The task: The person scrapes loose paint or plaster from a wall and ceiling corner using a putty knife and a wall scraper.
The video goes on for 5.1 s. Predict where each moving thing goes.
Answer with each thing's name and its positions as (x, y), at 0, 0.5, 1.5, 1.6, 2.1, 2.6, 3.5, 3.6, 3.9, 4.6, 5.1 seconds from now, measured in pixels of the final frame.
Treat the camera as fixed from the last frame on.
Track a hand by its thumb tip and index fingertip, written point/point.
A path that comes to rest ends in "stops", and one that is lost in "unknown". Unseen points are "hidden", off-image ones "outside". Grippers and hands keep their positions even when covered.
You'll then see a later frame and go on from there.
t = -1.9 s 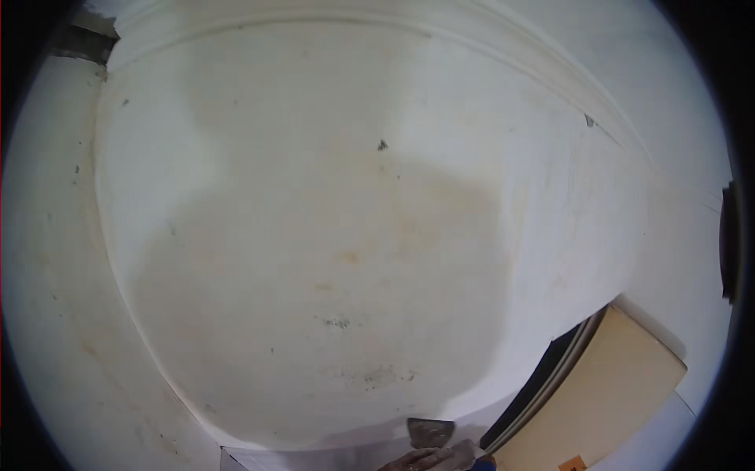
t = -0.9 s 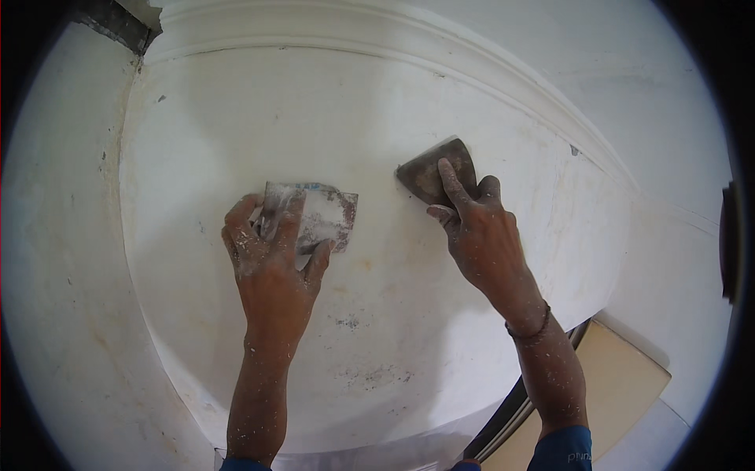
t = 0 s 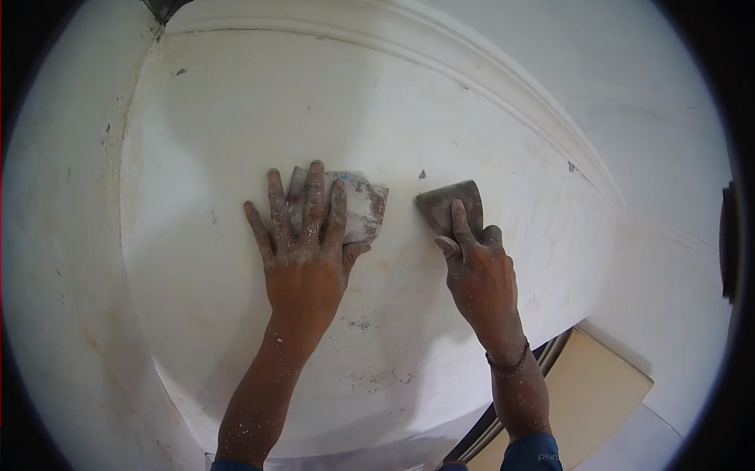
metal putty knife with wooden handle: (452, 210) (445, 216) (455, 208) (456, 211) (447, 202) (467, 226) (474, 225) (478, 223) (474, 225) (440, 315) (424, 332)
dusty folded sandpaper: (337, 206) (338, 205) (345, 213) (345, 213) (352, 215) (388, 190) (399, 184) (398, 211) (391, 195) (392, 234) (324, 243)
left hand: (360, 251)/(341, 189) (355, 249)/(354, 198) (356, 254)/(358, 213) (354, 254)/(356, 211) (347, 249)/(359, 216) (382, 205)/(395, 177) (394, 224)/(416, 202) (395, 236)/(422, 212) (392, 217)/(406, 197) (384, 247)/(406, 217) (322, 288)/(342, 249)
right hand: (443, 250)/(458, 215) (443, 261)/(455, 221) (452, 246)/(466, 212) (451, 243)/(465, 209) (441, 242)/(455, 207) (446, 252)/(472, 220) (456, 263)/(487, 221) (459, 258)/(491, 215) (461, 263)/(488, 220) (424, 347)/(454, 308) (412, 370)/(430, 337)

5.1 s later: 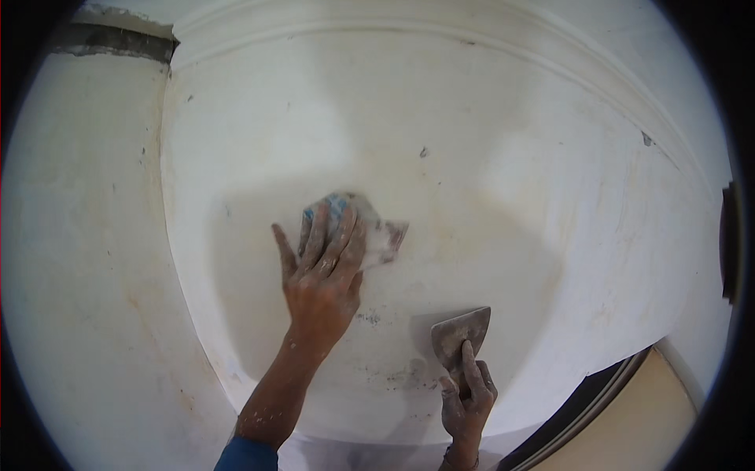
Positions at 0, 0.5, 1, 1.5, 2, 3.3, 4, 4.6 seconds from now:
metal putty knife with wooden handle: (460, 337) (458, 354) (431, 340) (428, 350) (369, 360) (292, 334) (286, 316) (262, 332)
dusty folded sandpaper: (352, 232) (373, 363) (326, 271) (290, 341) (313, 394) (254, 375) stops
left hand: (352, 276)/(367, 238) (363, 344)/(374, 322) (333, 321)/(340, 296) (286, 357)/(291, 330) (309, 408)/(309, 380) (265, 390)/(253, 366) (271, 387)/(259, 369) (270, 385)/(257, 367)
right hand: (435, 377)/(468, 343) (438, 386)/(460, 358) (416, 377)/(435, 346) (414, 384)/(428, 355) (374, 393)/(370, 362) (333, 363)/(298, 334) (333, 344)/(293, 319) (306, 360)/(281, 333)

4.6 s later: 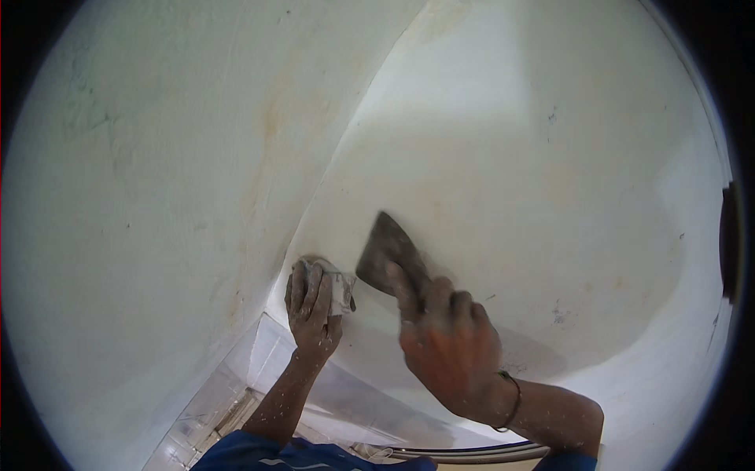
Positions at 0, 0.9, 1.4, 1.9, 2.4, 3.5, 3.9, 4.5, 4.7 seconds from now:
metal putty knife with wooden handle: (392, 258) (519, 321) (515, 336) (539, 299) (541, 282) (599, 295) (575, 327) (560, 317) (558, 322)
dusty folded sandpaper: (326, 287) (365, 300) (466, 277) (401, 277) (379, 279) (433, 246) (514, 249) (451, 274) (455, 269)
left hand: (333, 304)/(329, 279) (370, 311)/(376, 286) (455, 307)/(489, 271) (400, 299)/(406, 266) (374, 300)/(385, 267) (428, 267)/(443, 228) (503, 279)/(529, 259) (449, 301)/(461, 267) (455, 293)/(466, 258)
right hand: (435, 316)/(422, 272) (504, 364)/(523, 331) (488, 373)/(519, 343) (534, 360)/(548, 310) (548, 348)/(548, 291) (576, 340)/(605, 304) (548, 362)/(580, 335) (543, 372)/(568, 324) (536, 362)/(564, 322)

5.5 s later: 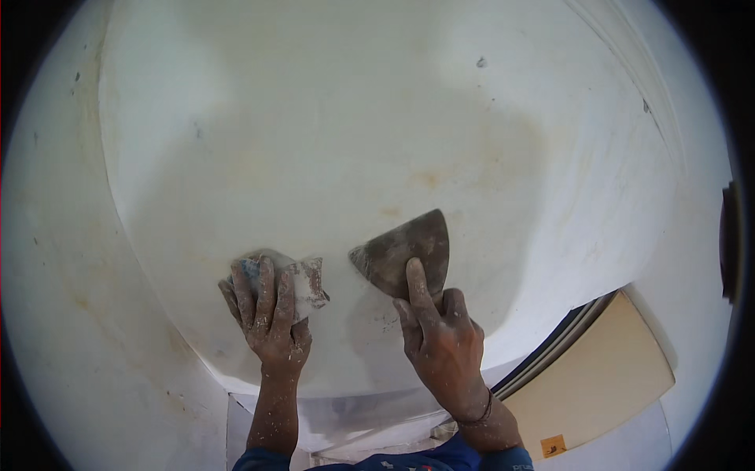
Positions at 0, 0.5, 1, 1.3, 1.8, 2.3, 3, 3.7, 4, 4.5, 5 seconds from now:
metal putty knife with wooden handle: (406, 256) (401, 335) (401, 305) (411, 282) (420, 252) (408, 243) (393, 231) (464, 231) (446, 201) (457, 205) (413, 222)
dusty folded sandpaper: (281, 284) (280, 305) (286, 293) (291, 290) (301, 274) (302, 278) (297, 275) (361, 264) (339, 71) (363, 57) (328, 166)
left hand: (301, 305)/(285, 270) (295, 325)/(285, 292) (309, 317)/(288, 280) (312, 316)/(291, 278) (325, 299)/(304, 261) (324, 302)/(308, 267) (319, 297)/(302, 261) (367, 280)/(371, 258) (350, 115)/(362, 73) (358, 96)/(391, 44) (312, 192)/(345, 148)
right hand: (407, 312)/(421, 267) (387, 355)/(395, 324) (393, 339)/(404, 306) (403, 327)/(415, 284) (411, 303)/(420, 251) (409, 298)/(415, 241) (400, 295)/(408, 241) (449, 272)/(472, 233) (435, 246)/(458, 200) (443, 251)/(470, 206) (415, 271)/(431, 220)

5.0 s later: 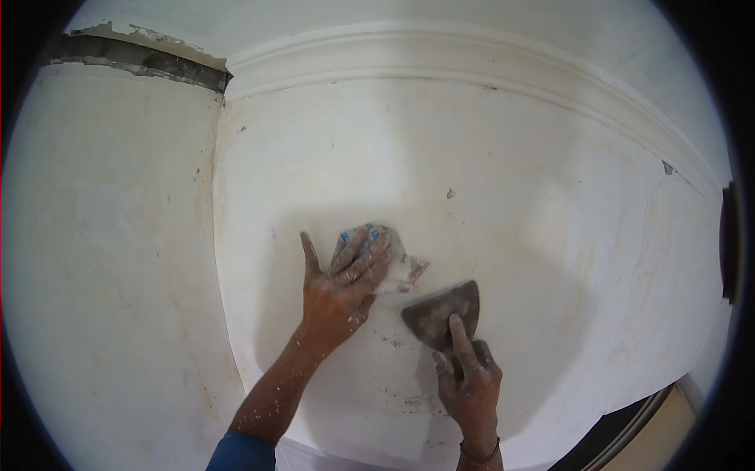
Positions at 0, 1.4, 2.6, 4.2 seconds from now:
metal putty knife with wooden handle: (446, 316) (432, 295) (438, 302) (289, 173)
dusty folded sandpaper: (380, 260) (243, 98) (216, 92) (228, 157)
left hand: (366, 279)/(392, 248) (242, 117)/(237, 119) (221, 122)/(218, 106) (225, 198)/(217, 164)
right hand: (443, 359)/(459, 315) (432, 343)/(443, 295) (430, 342)/(448, 299) (314, 211)/(302, 158)

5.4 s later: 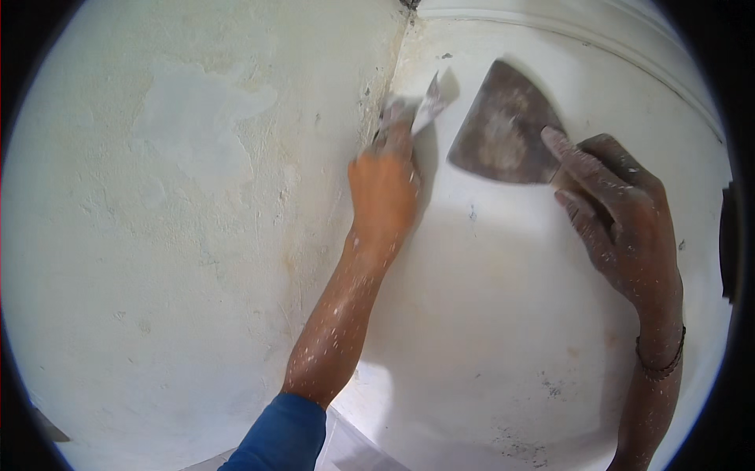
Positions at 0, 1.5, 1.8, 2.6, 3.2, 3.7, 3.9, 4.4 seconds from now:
metal putty knife with wooden handle: (510, 133) (520, 130) (514, 122) (417, 316) (486, 233) (591, 176) (618, 142) (568, 173)
dusty folded sandpaper: (414, 112) (437, 38) (379, 112) (472, 282) (457, 324) (408, 171) (381, 30) (425, 27)
left hand: (398, 162)/(399, 117) (414, 69)/(421, 43) (374, 124)/(352, 100) (456, 361)/(448, 325) (449, 329)/(432, 287) (412, 211)/(397, 160) (380, 55)/(371, 17) (407, 35)/(405, 24)
right hand: (566, 201)/(548, 139) (585, 199)/(575, 140) (573, 203)/(571, 116) (464, 344)/(481, 291) (481, 318)/(506, 275) (541, 237)/(551, 232) (565, 221)/(573, 208) (558, 251)/(569, 221)

